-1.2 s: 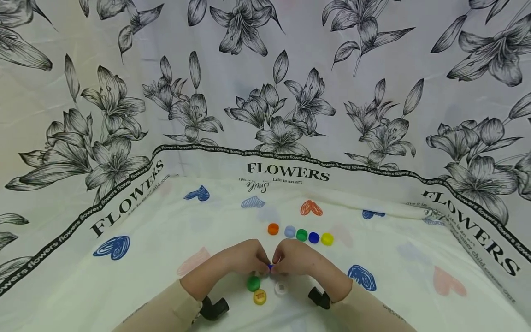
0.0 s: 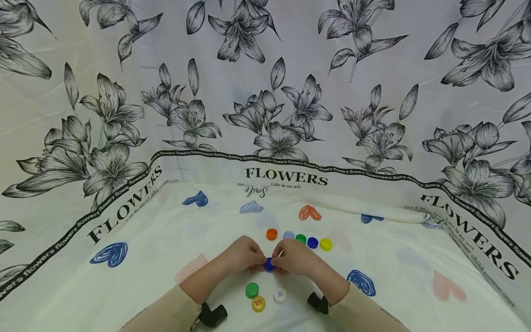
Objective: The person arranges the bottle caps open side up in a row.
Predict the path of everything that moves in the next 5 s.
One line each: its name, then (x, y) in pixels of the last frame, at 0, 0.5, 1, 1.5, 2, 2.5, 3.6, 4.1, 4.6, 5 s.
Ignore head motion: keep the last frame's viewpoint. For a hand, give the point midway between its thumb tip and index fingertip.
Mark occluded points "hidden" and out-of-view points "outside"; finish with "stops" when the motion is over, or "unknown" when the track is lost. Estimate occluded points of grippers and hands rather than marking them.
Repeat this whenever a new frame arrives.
dark blue bottle cap: (270, 265) (269, 254) (269, 248) stops
white bottle cap: (280, 295) (280, 295) (280, 295) (280, 295) (280, 295) (282, 294) (282, 280) (284, 264) (285, 260) (285, 256)
left hand: (260, 264) (260, 257) (260, 251) (260, 250) (263, 254) (277, 295) (274, 286) (276, 267) (275, 258) (274, 256)
right hand: (267, 265) (265, 259) (264, 255) (265, 257) (273, 261) (282, 302) (278, 285) (279, 268) (282, 261) (284, 257)

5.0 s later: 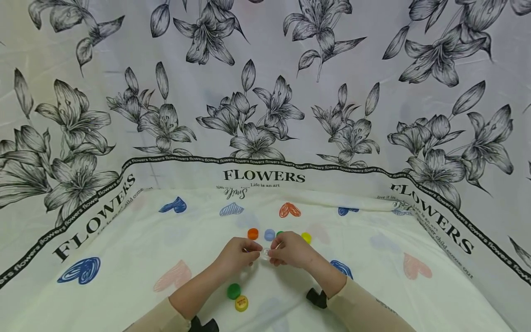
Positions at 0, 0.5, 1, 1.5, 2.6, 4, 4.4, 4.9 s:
green bottle cap: (234, 290) (234, 290) (234, 290) (234, 290) (234, 292) (238, 276) (245, 265) (264, 259)
left hand: (255, 255) (256, 256) (257, 259) (256, 259) (223, 294) (229, 282) (238, 266) (253, 261)
right hand: (264, 255) (264, 254) (263, 257) (264, 258) (235, 294) (235, 278) (242, 265) (261, 260)

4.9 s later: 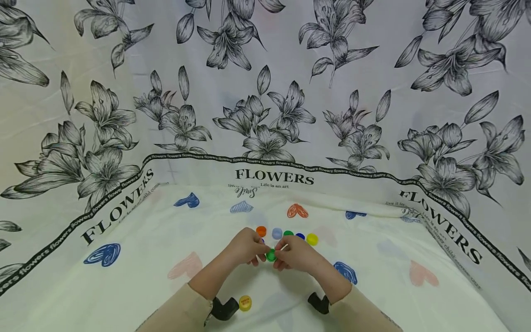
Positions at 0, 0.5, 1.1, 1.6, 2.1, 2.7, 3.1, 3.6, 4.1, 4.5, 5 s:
green bottle cap: (271, 255) (287, 252) (290, 248) (290, 247) (290, 248) (289, 248) (289, 248) (289, 248) (289, 248) (289, 248) hidden
yellow bottle cap with red print: (245, 302) (245, 302) (245, 302) (245, 302) (245, 302) (246, 301) (247, 305) (252, 297) (270, 259) (289, 241) (301, 244)
left hand: (261, 255) (278, 253) (279, 251) (281, 254) (261, 272) (234, 305) (234, 307) (242, 302) (262, 259) (280, 240) (291, 247)
right hand: (268, 255) (285, 252) (287, 250) (286, 250) (270, 270) (247, 300) (247, 308) (250, 303) (267, 261) (288, 242) (300, 245)

